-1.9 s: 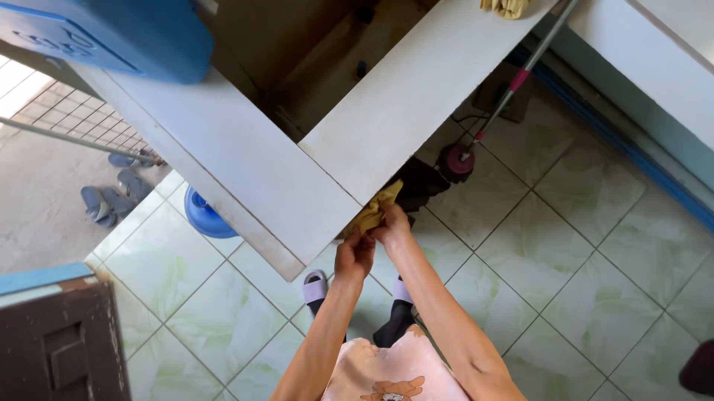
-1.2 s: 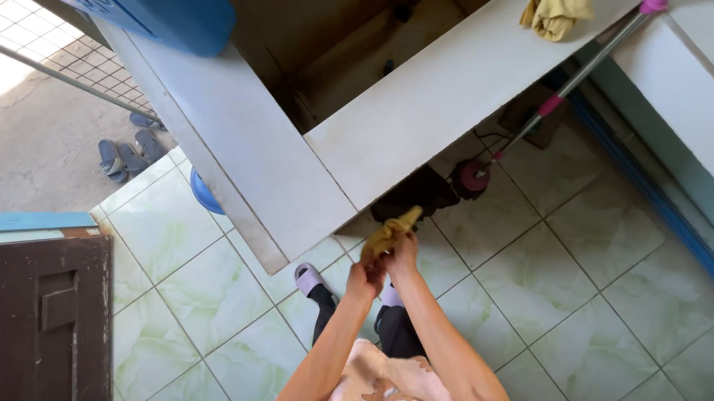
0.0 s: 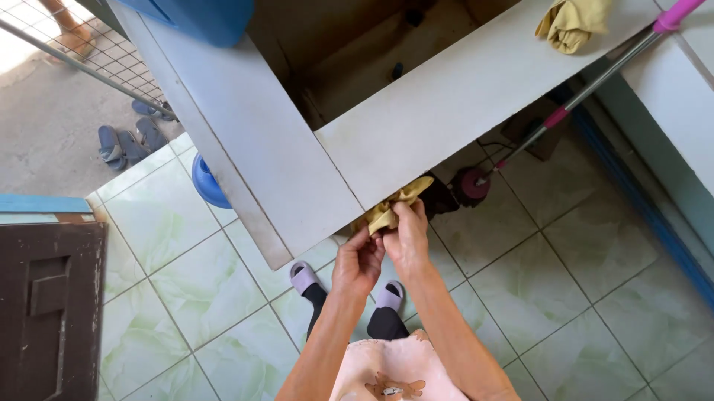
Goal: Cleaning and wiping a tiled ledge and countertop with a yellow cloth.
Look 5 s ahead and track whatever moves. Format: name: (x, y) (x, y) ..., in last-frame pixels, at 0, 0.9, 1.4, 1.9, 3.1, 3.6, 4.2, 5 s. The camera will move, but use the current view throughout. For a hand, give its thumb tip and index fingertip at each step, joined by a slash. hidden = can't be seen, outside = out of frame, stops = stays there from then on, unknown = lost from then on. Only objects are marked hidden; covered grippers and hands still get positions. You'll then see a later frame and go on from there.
yellow cloth: (394, 206) (382, 224) (340, 252) (332, 266) (338, 260) (314, 279) (342, 266) (416, 181)
left hand: (365, 227)/(368, 223) (359, 243)/(358, 235) (313, 272)/(315, 257) (306, 277)/(310, 269) (318, 270)/(321, 258) (306, 292)/(315, 287) (308, 297)/(326, 293) (380, 211)/(387, 206)
right hand: (396, 201)/(394, 194) (381, 222)/(388, 214) (342, 244)/(355, 234) (327, 255)/(337, 249) (344, 250)/(353, 242) (307, 287)/(323, 280) (342, 272)/(353, 265) (420, 185)/(430, 177)

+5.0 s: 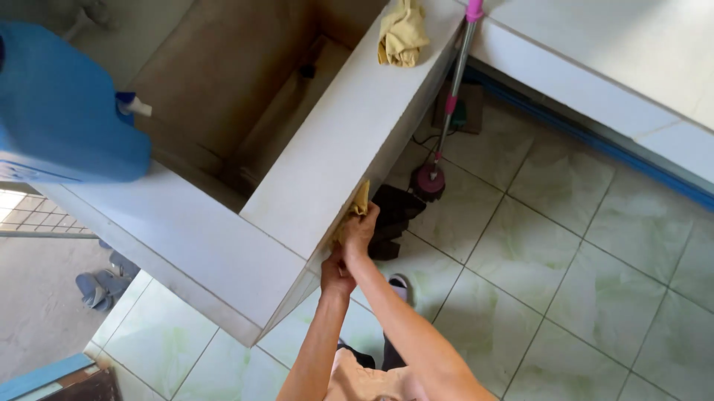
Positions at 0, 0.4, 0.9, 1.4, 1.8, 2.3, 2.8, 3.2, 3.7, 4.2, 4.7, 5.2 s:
yellow cloth: (354, 208) (377, 181) (399, 155) (449, 67) (434, 93) (448, 68) (443, 70) (415, 133) (411, 145) (391, 155) (375, 179) (375, 198)
left hand: (336, 244)/(341, 237) (363, 205)/(366, 203) (389, 178)/(389, 176) (436, 91)/(438, 89) (428, 106)/(428, 106) (438, 94)/(434, 92) (424, 104)/(426, 101) (402, 149)/(405, 152) (398, 159)/(397, 160) (369, 188)/(373, 186) (353, 206)/(357, 205) (363, 218)/(364, 217)
right hand: (355, 212)/(361, 202) (382, 174)/(384, 165) (405, 147)/(408, 142) (452, 56)/(455, 52) (443, 82)/(443, 82) (457, 49)/(455, 47) (446, 56)/(454, 48) (420, 115)/(423, 114) (413, 133)/(417, 130) (390, 149)/(397, 139) (376, 170)/(383, 161) (380, 183)/(385, 175)

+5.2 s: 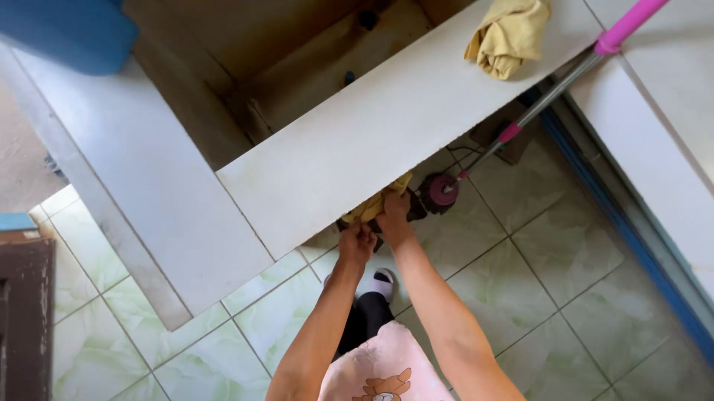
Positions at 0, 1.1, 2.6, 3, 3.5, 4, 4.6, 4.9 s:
yellow cloth: (377, 202) (353, 226) (292, 268) (274, 279) (279, 276) (284, 272) (234, 315) (284, 273)
left hand: (357, 218)/(359, 218) (318, 246)/(323, 238) (261, 282)/(264, 277) (247, 285)/(252, 283) (248, 286)/(251, 288) (243, 285)/(249, 281) (203, 327)/(223, 315) (250, 293)/(258, 288)
right hand: (388, 189)/(397, 181) (349, 223)/(361, 208) (286, 249)/(298, 242) (274, 260)/(281, 250) (266, 263)/(255, 269) (266, 265)/(281, 258) (220, 313)/(236, 304) (269, 273)/(279, 268)

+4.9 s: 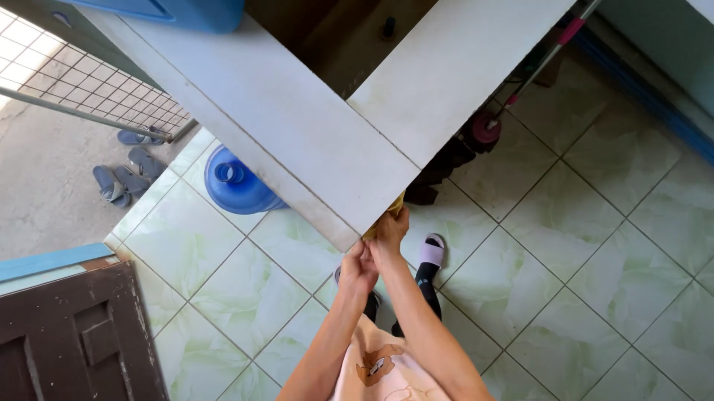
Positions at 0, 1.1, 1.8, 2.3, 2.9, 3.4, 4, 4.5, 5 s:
yellow cloth: (390, 211) (421, 184) (448, 155) (448, 151) (442, 157) (444, 145) (377, 214) (387, 205) (420, 165)
left hand: (358, 240)/(362, 236) (392, 213)/(403, 204) (423, 179)/(431, 173) (418, 178)/(426, 173) (412, 186)/(421, 180) (408, 183)/(411, 177) (350, 245)/(356, 236) (360, 238)/(372, 232) (391, 198)/(396, 193)
right hand: (382, 207)/(389, 203) (424, 188)/(429, 176) (454, 151)/(457, 144) (453, 147)/(459, 139) (449, 158)/(457, 142) (451, 145)/(459, 134) (373, 212)/(383, 203) (386, 208)/(392, 198) (419, 166)/(424, 157)

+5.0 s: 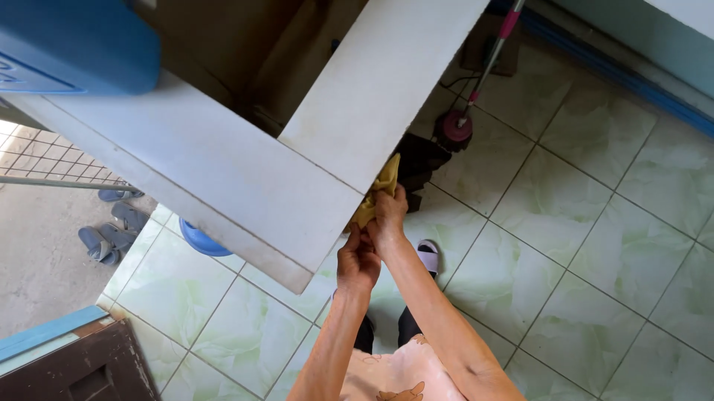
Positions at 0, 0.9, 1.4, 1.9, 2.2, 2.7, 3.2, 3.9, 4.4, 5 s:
yellow cloth: (377, 190) (408, 168) (346, 251) (339, 245) (308, 305) (343, 275) (346, 251) (352, 229) (347, 236) (394, 280)
left hand: (353, 229)/(357, 222) (382, 201)/(389, 192) (343, 285)/(348, 275) (328, 276)/(337, 261) (301, 330)/(317, 315) (330, 305)/(337, 290) (325, 273)/(331, 268) (337, 247)/(339, 241) (331, 271)/(334, 258) (349, 322)/(348, 286)
right hand: (375, 192)/(381, 181) (404, 164)/(411, 155) (341, 246)/(347, 234) (331, 256)/(334, 245) (299, 326)/(303, 310) (333, 297)/(341, 286) (349, 247)/(353, 239) (354, 221)/(358, 214) (345, 243)/(350, 235) (434, 266)/(412, 246)

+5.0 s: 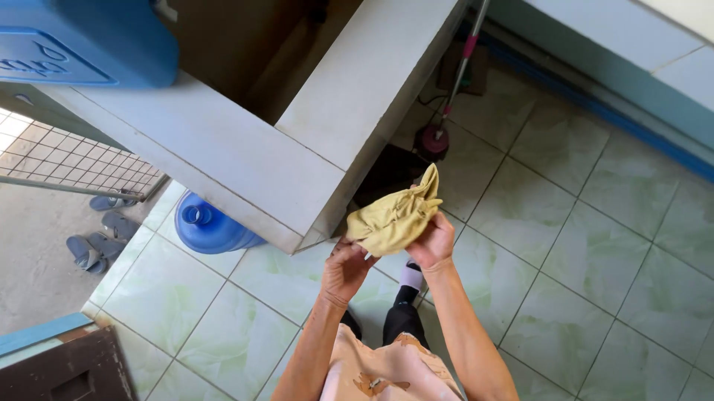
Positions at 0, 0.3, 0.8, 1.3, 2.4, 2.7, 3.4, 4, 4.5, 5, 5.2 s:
yellow cloth: (395, 216) (431, 214) (412, 229) (394, 281) (329, 241) (321, 235) (324, 248) (320, 238) (348, 207) (350, 214) (365, 193)
left hand: (357, 246)/(357, 222) (366, 223)/(377, 211) (428, 242)/(424, 225) (390, 283)/(387, 253) (317, 262)/(322, 246) (317, 266)/(323, 252) (318, 270)/(328, 261) (302, 264)/(312, 253) (330, 244)/(342, 240) (335, 240)/(338, 232) (346, 237)/(352, 228)
right hand: (427, 206)/(410, 190) (477, 207)/(455, 188) (442, 218)/(418, 222) (395, 269)/(391, 271) (315, 239)/(320, 227) (307, 236)/(307, 228) (305, 243)/(310, 237) (308, 228)/(314, 221) (353, 202)/(348, 197) (369, 190)/(355, 187) (374, 181)/(369, 175)

